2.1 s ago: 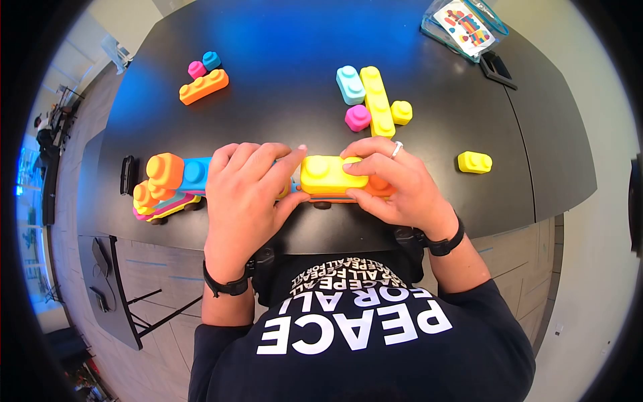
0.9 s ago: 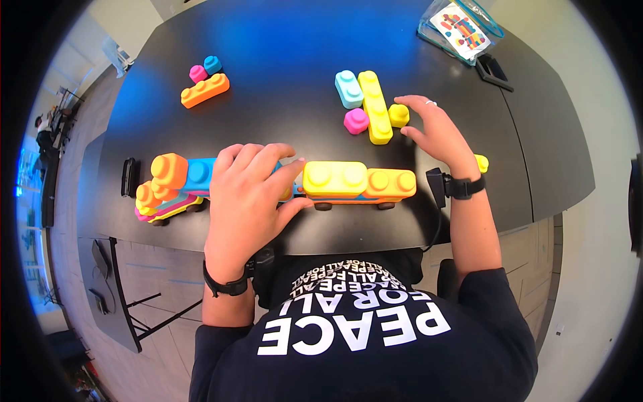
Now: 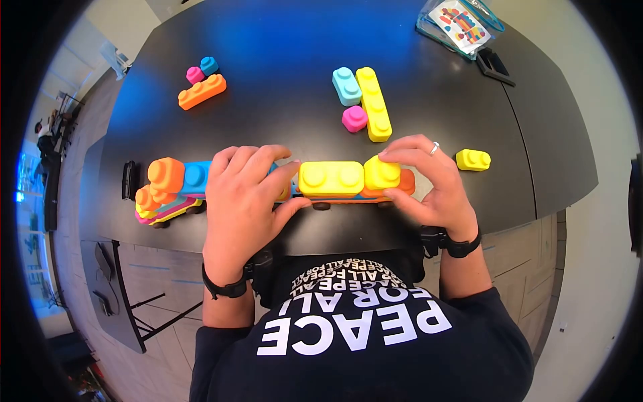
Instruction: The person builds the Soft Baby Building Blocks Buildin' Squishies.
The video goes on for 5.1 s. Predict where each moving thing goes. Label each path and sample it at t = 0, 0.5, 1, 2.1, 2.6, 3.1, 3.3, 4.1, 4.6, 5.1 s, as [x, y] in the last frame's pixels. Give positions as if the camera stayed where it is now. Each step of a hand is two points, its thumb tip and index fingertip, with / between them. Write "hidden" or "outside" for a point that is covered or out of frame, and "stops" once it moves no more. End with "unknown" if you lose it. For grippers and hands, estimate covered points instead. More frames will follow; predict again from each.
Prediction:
small yellow single-stud block: [382, 173] [378, 179] [378, 178] [370, 180] stops
small blue single-stud block: [209, 66] [209, 66] [209, 66] [209, 66] [209, 66] [210, 65] [206, 70] [90, 143] [415, 177] [403, 174]
multicolored toy block train: [281, 186] [282, 185] [282, 183] [277, 182] [297, 180] [298, 163] [286, 166] [276, 195] [276, 195] [274, 183]
left hand: [304, 203]/[293, 165] [303, 202]/[294, 166] [303, 201]/[293, 165] [305, 211]/[288, 146] [171, 63]/[180, 31] [201, 78]/[214, 69] [200, 80]/[211, 72] [121, 162]/[68, 84] [366, 203]/[376, 142] [362, 197]/[361, 161]
right hand: [389, 190]/[384, 157] [378, 198]/[372, 164] [371, 201]/[372, 164] [383, 204]/[380, 163] [402, 202]/[401, 168] [392, 202]/[393, 169] [391, 202]/[391, 169] [373, 204]/[381, 150] [406, 197]/[415, 155] [401, 191]/[400, 160]

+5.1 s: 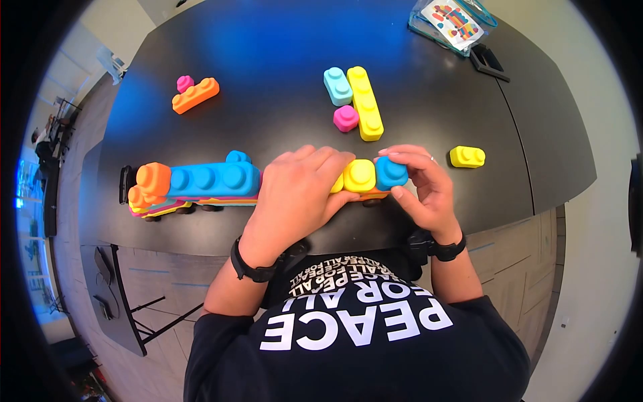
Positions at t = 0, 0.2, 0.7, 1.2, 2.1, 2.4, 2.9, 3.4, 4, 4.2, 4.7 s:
small blue single-stud block: [391, 172] [388, 173] [386, 177] [384, 189] [384, 189] [384, 189] hidden hidden hidden hidden hidden
long yellow four-stud block: [365, 104] [365, 104] [365, 104] [371, 106] [339, 163] [339, 169] [338, 172] [333, 172] [329, 153] [336, 141] [351, 142]
light blue two-stud block: [338, 86] [338, 86] [338, 86] [338, 86] [338, 86] [338, 86] [338, 86] [338, 86] [338, 86] [338, 86] [353, 84]
multicolored toy block train: [261, 184] [259, 183] [258, 185] [255, 186] [272, 192] [275, 191] [276, 185] [276, 186] [270, 170] [262, 164] [261, 159]
left hand: [352, 197]/[350, 160] [351, 197]/[349, 161] [349, 198]/[346, 161] [349, 198]/[345, 161] [284, 183]/[290, 141] [292, 199]/[292, 154] [294, 198]/[294, 169] [286, 194]/[288, 164] [276, 169]/[279, 134] [286, 163]/[290, 126] [318, 160]/[308, 125]
right hand: [391, 190]/[389, 158] [386, 194]/[387, 162] [382, 197]/[385, 151] [374, 136]/[383, 119] [389, 178]/[383, 161] [376, 200]/[377, 166] [373, 195]/[376, 180] [369, 190]/[370, 179] [416, 147]/[400, 101] [375, 88]/[364, 72] [359, 93]/[363, 77]

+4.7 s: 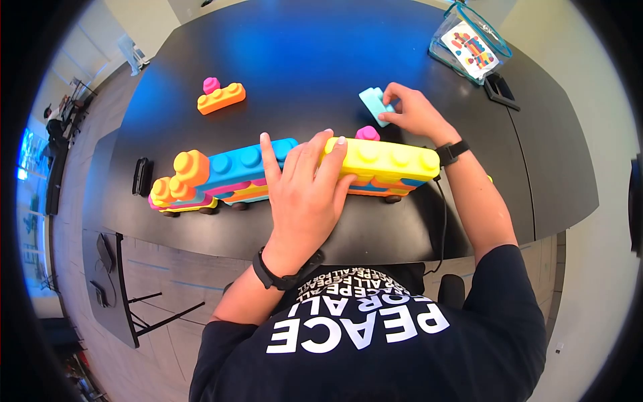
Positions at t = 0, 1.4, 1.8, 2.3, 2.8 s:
long yellow four-stud block: [377, 161] [354, 170] [376, 168] [398, 164] [312, 146]
light blue two-stud block: [377, 106] [365, 148] [382, 151] [385, 149] [395, 152]
small pink single-stud block: [368, 134] hidden hidden [411, 121] [421, 158]
left hand: [345, 175]/[341, 142] [324, 176]/[317, 140] [375, 175]/[382, 119] [373, 172]/[381, 129] [378, 172]/[390, 131]
right hand: [381, 114]/[386, 100] [374, 172]/[364, 143] [387, 140]/[374, 115] [406, 130]/[405, 105] [399, 176]/[407, 141]

